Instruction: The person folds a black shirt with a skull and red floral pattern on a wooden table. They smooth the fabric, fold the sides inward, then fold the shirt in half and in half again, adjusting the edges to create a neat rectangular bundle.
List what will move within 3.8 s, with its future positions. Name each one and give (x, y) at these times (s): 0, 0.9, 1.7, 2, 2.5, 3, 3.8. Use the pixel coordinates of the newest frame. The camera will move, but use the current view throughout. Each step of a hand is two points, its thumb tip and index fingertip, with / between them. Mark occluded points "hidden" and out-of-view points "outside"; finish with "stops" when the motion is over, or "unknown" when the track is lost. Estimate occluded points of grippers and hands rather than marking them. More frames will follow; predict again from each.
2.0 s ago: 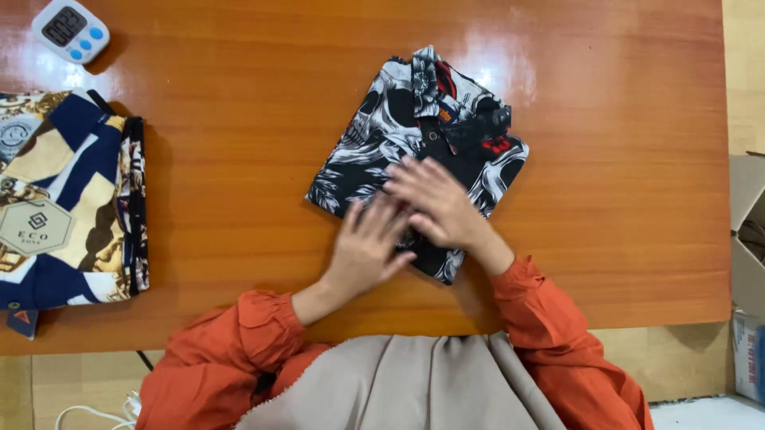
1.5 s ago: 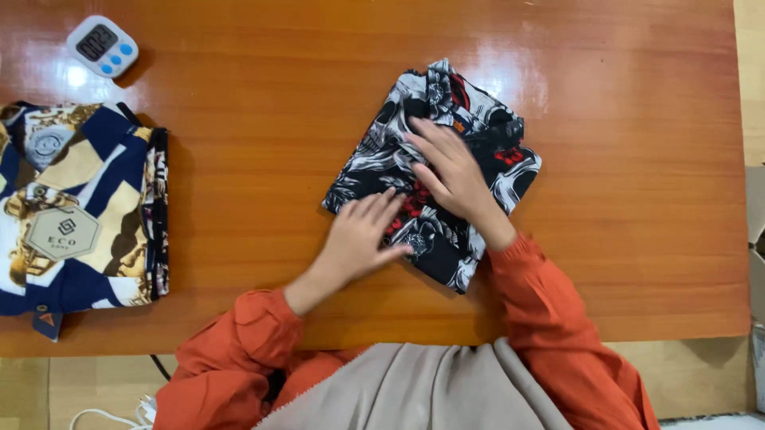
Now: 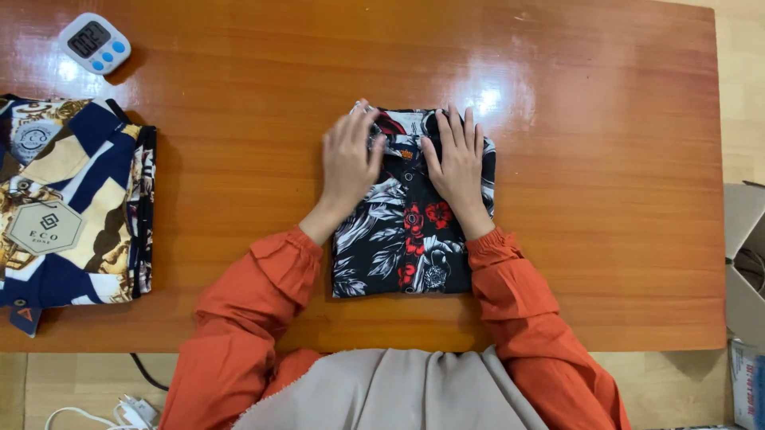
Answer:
left hand: (383, 137)/(378, 109) (344, 107)/(362, 89) (376, 109)/(372, 109) (376, 108)/(370, 112) (342, 107)/(351, 101) (357, 108)/(357, 100) (353, 122)/(358, 115)
right hand: (421, 139)/(436, 111) (402, 132)/(400, 118) (421, 113)/(429, 113) (427, 112)/(451, 113) (376, 117)/(372, 103) (381, 114)/(379, 105) (377, 107)/(373, 105)

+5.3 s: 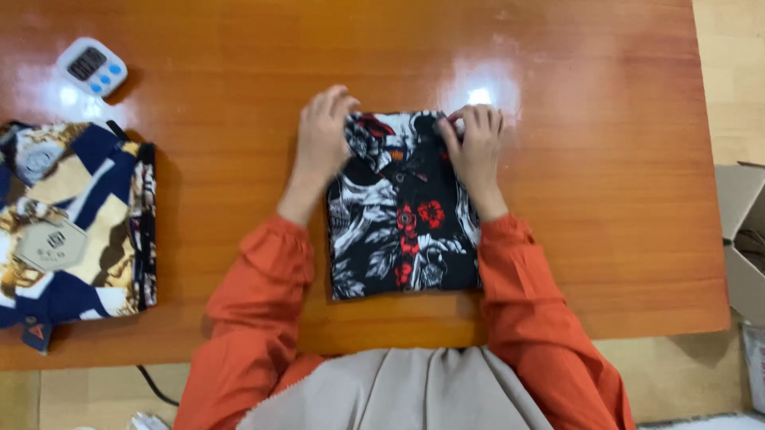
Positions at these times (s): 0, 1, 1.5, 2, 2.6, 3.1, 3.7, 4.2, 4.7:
left hand: (339, 119)/(357, 104) (397, 214)/(368, 168) (399, 232)/(378, 184) (417, 267)/(402, 222) (367, 199)/(327, 167) (345, 193)/(328, 156) (334, 178)/(325, 150) stops
right hand: (438, 121)/(452, 120) (428, 191)/(432, 159) (415, 220)/(412, 183) (417, 259)/(414, 222) (473, 163)/(498, 160) (471, 178)/(474, 164) (457, 183)/(455, 162) (455, 189)/(451, 171) (455, 188)/(451, 170)

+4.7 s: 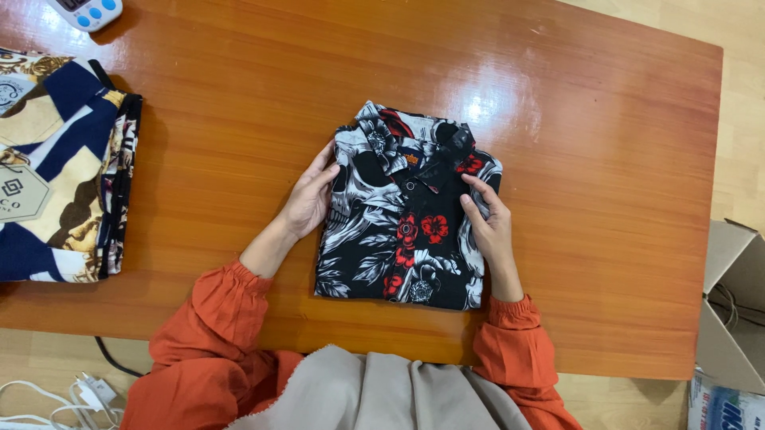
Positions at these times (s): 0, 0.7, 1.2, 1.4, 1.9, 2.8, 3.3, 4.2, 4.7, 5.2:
black skull and red floral shirt: (409, 210) (408, 218) (407, 221) (406, 217) (406, 220) (398, 210) (381, 209) (379, 207) (382, 216) (383, 212)
left hand: (338, 165)/(333, 138) (354, 263)/(323, 214) (349, 267)/(323, 215) (338, 266)/(306, 220) (339, 272)/(319, 241) (311, 278)/(309, 299) (278, 223)/(258, 195) (411, 310)/(386, 230) (382, 291)/(384, 247) (364, 130)/(341, 118)
right hand: (463, 199)/(462, 179) (451, 286)/(470, 231) (465, 330)/(459, 278) (466, 326)/(467, 273) (464, 277)/(459, 248) (324, 179)/(318, 138) (389, 258)/(364, 230) (413, 241)/(416, 205) (452, 252)/(495, 220) (479, 224)/(470, 207)

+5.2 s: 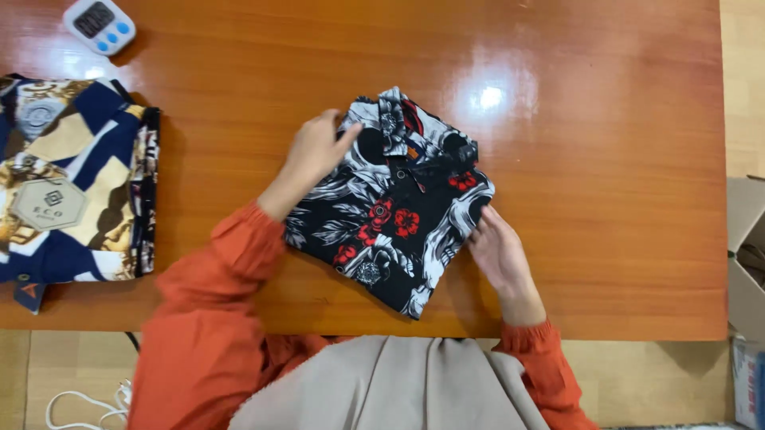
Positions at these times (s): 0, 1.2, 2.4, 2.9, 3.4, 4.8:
black skull and red floral shirt: (386, 203) (391, 128) (386, 138) (380, 140) (384, 139) (371, 152)
left hand: (362, 125)/(340, 117) (339, 167)/(305, 128) (268, 126)/(317, 119) (276, 81)/(324, 73) (264, 91)/(304, 78) (308, 126)/(315, 124)
right hand: (483, 208)/(474, 192) (459, 170)/(462, 160) (452, 178)/(454, 182) (482, 144)/(443, 148) (440, 156)/(436, 156) (440, 160)/(433, 159)

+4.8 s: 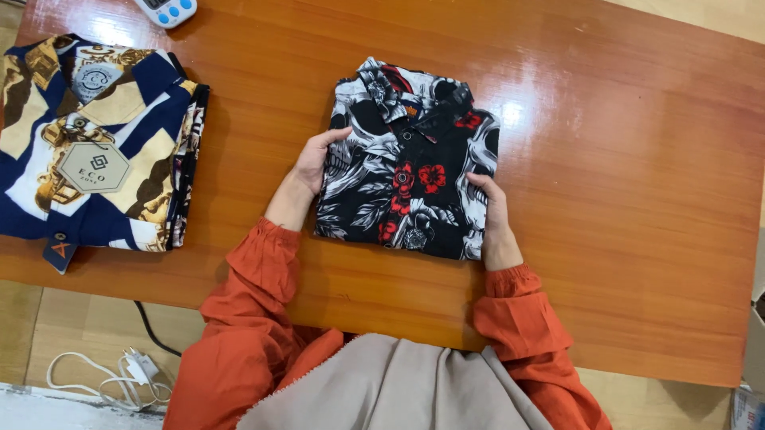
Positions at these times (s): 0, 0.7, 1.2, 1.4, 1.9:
black skull and red floral shirt: (409, 164) (264, 102) (106, 114) (119, 93) (78, 111)
left hand: (349, 135)/(356, 133) (159, 76)/(168, 81) (23, 100)/(29, 124) (36, 80)/outside unknown
right hand: (474, 177)/(467, 175) (350, 120)/(342, 124) (163, 144)/(194, 134) (188, 83)/(211, 71) (358, 139)/(363, 101)

